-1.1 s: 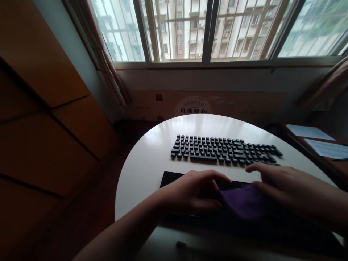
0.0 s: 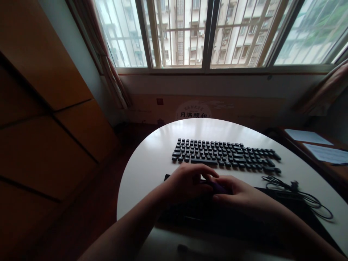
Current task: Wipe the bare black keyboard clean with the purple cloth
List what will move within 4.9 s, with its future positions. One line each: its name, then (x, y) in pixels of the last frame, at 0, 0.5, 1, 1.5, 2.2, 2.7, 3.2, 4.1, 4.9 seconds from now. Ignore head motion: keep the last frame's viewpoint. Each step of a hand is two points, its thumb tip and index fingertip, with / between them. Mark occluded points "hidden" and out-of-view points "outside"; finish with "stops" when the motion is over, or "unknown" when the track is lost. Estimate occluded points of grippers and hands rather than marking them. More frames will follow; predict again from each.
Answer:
purple cloth: (217, 189) (210, 183) (193, 183) (190, 185) (208, 182) (195, 183) (192, 185) (196, 184) (196, 185)
left hand: (213, 192)/(218, 179) (204, 170)/(205, 159) (191, 172)/(192, 172) (184, 185)/(186, 180) stops
right hand: (211, 199)/(206, 193) (206, 181)/(211, 190) (198, 190)/(191, 188) (196, 190)/(190, 191) (209, 181)/(204, 180) (200, 190)/(195, 189) (196, 191)/(190, 192) (203, 191)/(194, 192) (201, 193)/(196, 193)

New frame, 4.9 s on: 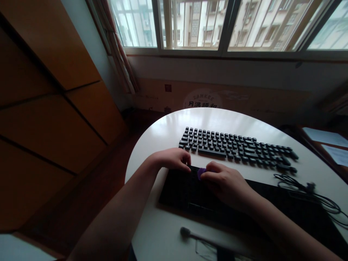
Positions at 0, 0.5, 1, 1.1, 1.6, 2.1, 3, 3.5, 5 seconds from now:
purple cloth: (202, 174) (231, 162) (227, 163) (226, 163) (209, 175) (209, 174) (210, 175) hidden (215, 178)
right hand: (206, 181)/(200, 181) (238, 159)/(234, 158) unknown

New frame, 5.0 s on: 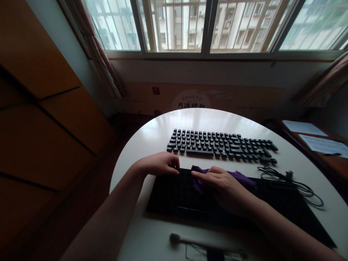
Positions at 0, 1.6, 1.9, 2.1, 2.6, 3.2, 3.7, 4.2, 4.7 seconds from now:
purple cloth: (202, 179) (230, 181) (231, 184) (225, 188) (223, 188) (204, 180) (196, 183) (203, 184) (210, 185)
left hand: (178, 174)/(177, 171) (220, 187)/(220, 177) (216, 178)/(211, 174) (214, 187)/(216, 184) (208, 181)/(209, 179) (184, 164)/(184, 165) (189, 173)/(189, 169) (187, 168)/(186, 168) (187, 175)/(188, 172)
right hand: (211, 184)/(190, 173) (232, 178)/(221, 164) (234, 186)/(223, 174) (224, 197)/(213, 183) (214, 182)/(207, 181) (210, 184)/(200, 177) (205, 185)/(197, 185) unknown

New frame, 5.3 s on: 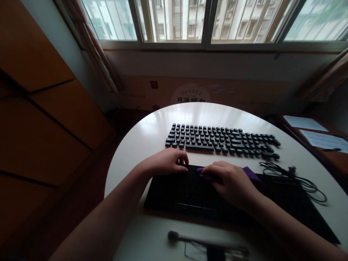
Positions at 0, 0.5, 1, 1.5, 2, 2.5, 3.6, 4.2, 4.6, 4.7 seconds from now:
purple cloth: (206, 174) (206, 175) (226, 165) (234, 165) (219, 170) (260, 173) (212, 174) (229, 170) (310, 165) (287, 174)
left hand: (186, 171)/(187, 167) (186, 170)/(187, 167) (187, 170)/(187, 167) (191, 170)/(186, 167) (200, 174)/(186, 168) stops
right hand: (212, 180)/(203, 176) (209, 181)/(202, 181) (226, 165)/(222, 164) (233, 165)/(228, 163) (218, 169)/(215, 167) (212, 180)/(208, 180) (215, 179)/(208, 176) (231, 167)/(226, 167) (330, 136)/(327, 132) (284, 145)/(282, 143)

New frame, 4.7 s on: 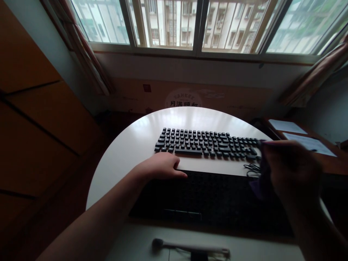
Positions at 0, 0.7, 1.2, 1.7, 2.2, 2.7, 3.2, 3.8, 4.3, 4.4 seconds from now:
purple cloth: (263, 178) (228, 188) (237, 193) (237, 193) (229, 199) (245, 175) (221, 190) (224, 197) stops
right hand: (260, 151)/(260, 148) (209, 177)/(206, 178) (211, 183)/(201, 186) (211, 185)/(202, 185) (211, 184)/(202, 191) (241, 164)/(233, 158) (220, 190)/(207, 191) (213, 186)/(196, 168) (210, 182)/(195, 165) (210, 180)/(195, 164)

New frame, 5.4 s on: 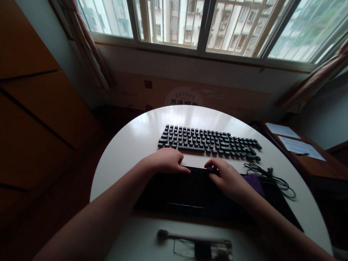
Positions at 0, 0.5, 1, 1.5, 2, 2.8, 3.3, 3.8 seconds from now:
purple cloth: (231, 194) (247, 177) (232, 185) (240, 167) (240, 167) (216, 182) (246, 172) (273, 160)
left hand: (191, 174)/(177, 168) (191, 174)/(177, 168) (191, 173)/(177, 168) (192, 164)/(177, 168) (184, 163)/(175, 168) (187, 171)/(176, 169) stops
right hand: (212, 173)/(205, 170) (236, 162)/(238, 161) (213, 171)/(214, 170) (238, 159)/(236, 156) (232, 157)/(233, 153) (211, 181)/(206, 180) (242, 159)/(239, 157) (246, 165)/(241, 159)

